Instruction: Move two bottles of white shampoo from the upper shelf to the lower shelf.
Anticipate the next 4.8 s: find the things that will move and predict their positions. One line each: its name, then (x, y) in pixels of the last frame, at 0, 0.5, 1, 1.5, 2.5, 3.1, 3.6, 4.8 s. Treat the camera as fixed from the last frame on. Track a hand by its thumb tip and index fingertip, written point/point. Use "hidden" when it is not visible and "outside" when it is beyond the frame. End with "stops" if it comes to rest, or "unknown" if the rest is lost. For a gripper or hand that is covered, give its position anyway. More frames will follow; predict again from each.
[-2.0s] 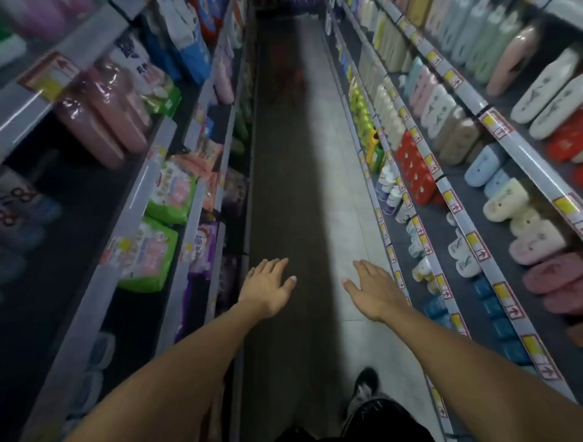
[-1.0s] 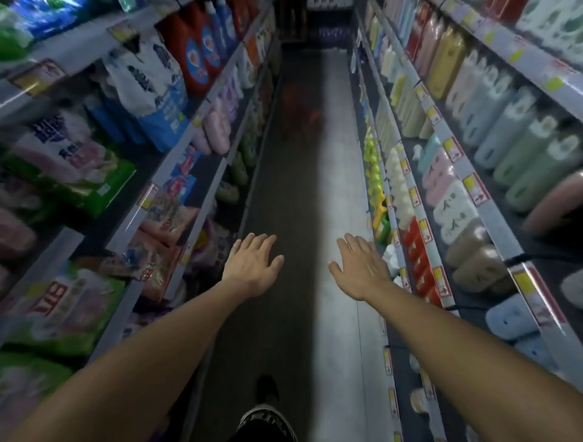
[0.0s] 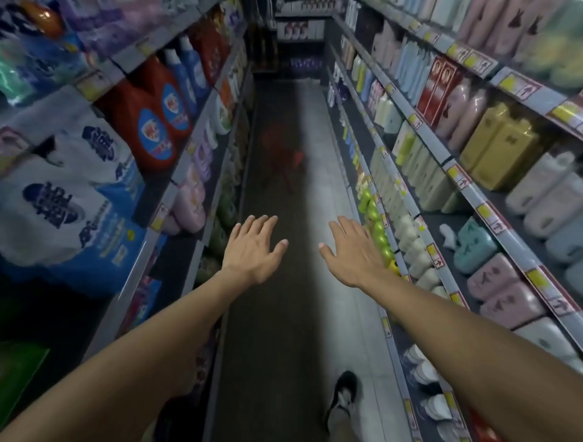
left hand: (284, 238)/(273, 214) (318, 164)/(306, 149) (313, 140)/(303, 129) (290, 102)/(283, 95) (307, 74)/(301, 72) (296, 66)/(292, 65) (308, 62)/(307, 61) (353, 61)/(356, 65)
right hand: (322, 242)/(334, 221) (343, 164)/(349, 152) (335, 137)/(338, 131) (312, 107)/(318, 103) (324, 78)/(328, 76) (312, 70)/(315, 70) (321, 65)/(327, 65) (350, 66)/(357, 73)

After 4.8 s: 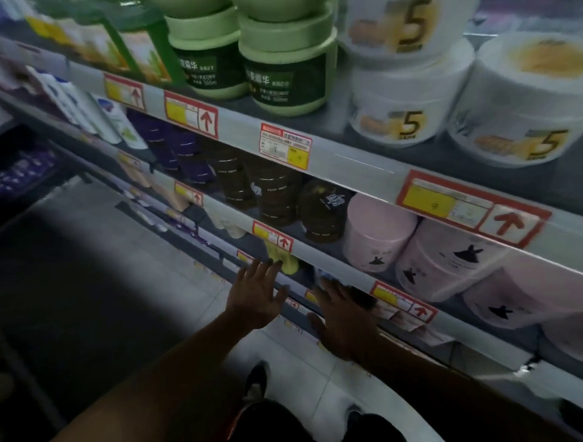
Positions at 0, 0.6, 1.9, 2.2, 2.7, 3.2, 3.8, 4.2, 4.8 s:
left hand: (290, 284)/(280, 262) (258, 280)/(263, 260) (284, 334)/(288, 318) (280, 338)/(284, 321) (255, 348)/(259, 328) (253, 325)/(257, 306) (247, 277)/(251, 260) (232, 279)/(235, 262) (210, 263)/(211, 251)
right hand: (307, 311)/(315, 290) (280, 304)/(303, 287) (291, 346)/(304, 339) (290, 347)/(305, 339) (266, 360)/(280, 348) (266, 337)/(279, 324) (255, 286)/(272, 273) (238, 286)/(253, 272) (218, 280)/(225, 265)

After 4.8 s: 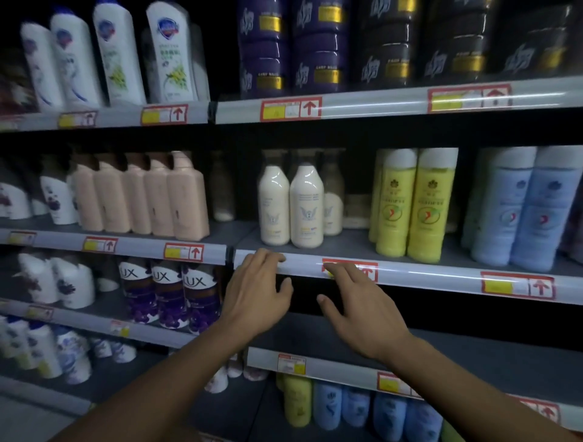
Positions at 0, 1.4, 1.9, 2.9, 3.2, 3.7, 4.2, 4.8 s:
white pump shampoo bottle: (274, 200) (266, 186) (255, 250) (273, 309) (279, 306) (279, 304) (274, 298) (270, 294)
white pump shampoo bottle: (307, 201) (304, 186) (297, 252) (304, 311) (307, 308) (308, 308) (300, 302) (294, 297)
left hand: (288, 277)/(282, 257) (281, 203)/(257, 192) (272, 273)/(247, 254) (287, 326)/(268, 313) (290, 323)/(271, 306) (289, 331)/(270, 311) (282, 319)/(265, 306) (275, 313)/(262, 305)
right hand: (320, 294)/(325, 262) (290, 219)/(311, 187) (281, 293)/(311, 251) (295, 338)/(316, 310) (298, 329)/(320, 310) (302, 336)/(320, 313) (297, 325)/(314, 313) (291, 315)/(308, 317)

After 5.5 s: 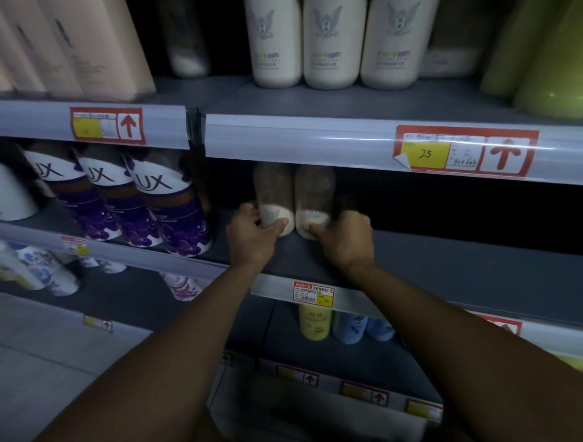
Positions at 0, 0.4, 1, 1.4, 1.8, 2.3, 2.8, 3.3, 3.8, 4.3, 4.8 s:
white pump shampoo bottle: (274, 38) (274, 38) (274, 38) (274, 38) (274, 38) (274, 38) (267, 26) (265, 27) outside (228, 164) (263, 250)
white pump shampoo bottle: (398, 39) (398, 39) (398, 39) (398, 39) (398, 39) (398, 39) outside outside outside (330, 148) (321, 245)
left hand: (285, 223)/(264, 211) (288, 220)/(266, 211) (279, 224)/(259, 208) (282, 232)/(278, 217) (295, 182)/(296, 165) (284, 42)/(271, 15) (298, 53)/(248, 19) (302, 41)/(239, 5) outside (270, 226)/(181, 164) (290, 296)/(243, 256)
right hand: (305, 222)/(331, 231) (303, 224)/(331, 230) (318, 235)/(341, 223) (353, 251)/(365, 216) (382, 226)/(395, 171) (411, 44)/outside (373, 26)/outside (381, 25)/outside outside (312, 239)/(374, 112) (320, 297)/(336, 231)

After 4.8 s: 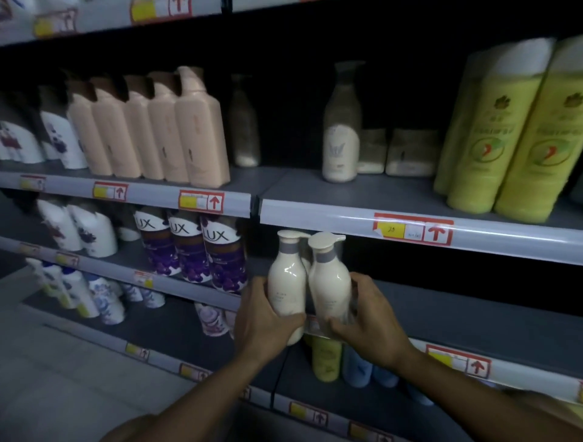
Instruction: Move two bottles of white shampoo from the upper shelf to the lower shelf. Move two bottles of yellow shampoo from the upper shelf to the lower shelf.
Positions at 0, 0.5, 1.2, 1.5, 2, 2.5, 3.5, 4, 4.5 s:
white pump shampoo bottle: (288, 287) (288, 262) (287, 262) (288, 263) (285, 260) (284, 260) (293, 266) stops
white pump shampoo bottle: (330, 285) (332, 271) (331, 269) (327, 268) (318, 266) (318, 267) (323, 269) stops
yellow shampoo bottle with white cap: (548, 132) (548, 132) (548, 132) (548, 132) (548, 132) (548, 132) (548, 132) (548, 132) (566, 125)
left hand: (307, 318)/(276, 288) (305, 281)/(276, 256) (295, 297)/(276, 272) (297, 295)/(277, 273) (296, 293)/(276, 271) (296, 292)/(276, 271) (288, 279)/(289, 260) (341, 193)/(341, 173) (370, 146)/(314, 130)
right hand: (328, 320)/(340, 275) (328, 294)/(344, 262) (326, 299)/(345, 272) (321, 298)/(340, 272) (313, 296)/(334, 269) (312, 295)/(332, 268) (358, 292)/(359, 273) (494, 217)/(505, 195) (508, 176)/(564, 137)

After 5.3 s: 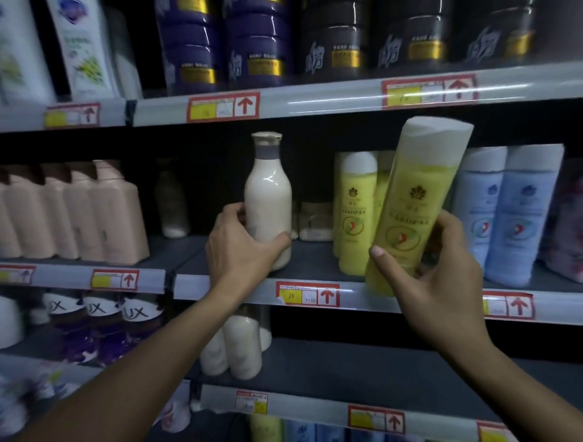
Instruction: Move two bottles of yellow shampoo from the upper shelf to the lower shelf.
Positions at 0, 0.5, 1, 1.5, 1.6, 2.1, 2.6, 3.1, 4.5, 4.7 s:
white pump shampoo bottle: (268, 203) (286, 302) (289, 368) (288, 338) (289, 339) (288, 338) (283, 336) (278, 336) hidden (281, 332)
yellow shampoo bottle with white cap: (414, 206) (348, 332) (332, 382) (337, 342) (338, 343) (338, 340) (336, 333) (331, 325) (335, 336) (335, 336)
left hand: (291, 232)/(248, 206) (308, 350)/(266, 308) (313, 404)/(276, 371) (305, 356)/(275, 334) (305, 360)/(277, 338) (311, 369)/(273, 356) (301, 362)/(270, 354) (294, 358)/(266, 353) (310, 322)/(310, 317) (335, 264)/(329, 249)
right hand: (377, 250)/(416, 211) (322, 378)/(351, 333) (315, 411)/(337, 379) (323, 358)/(344, 337) (324, 360)/(346, 339) (323, 371)/(346, 339) (328, 358)/(347, 339) (324, 344)/(340, 340) (376, 342)/(367, 333) (412, 303)/(401, 298)

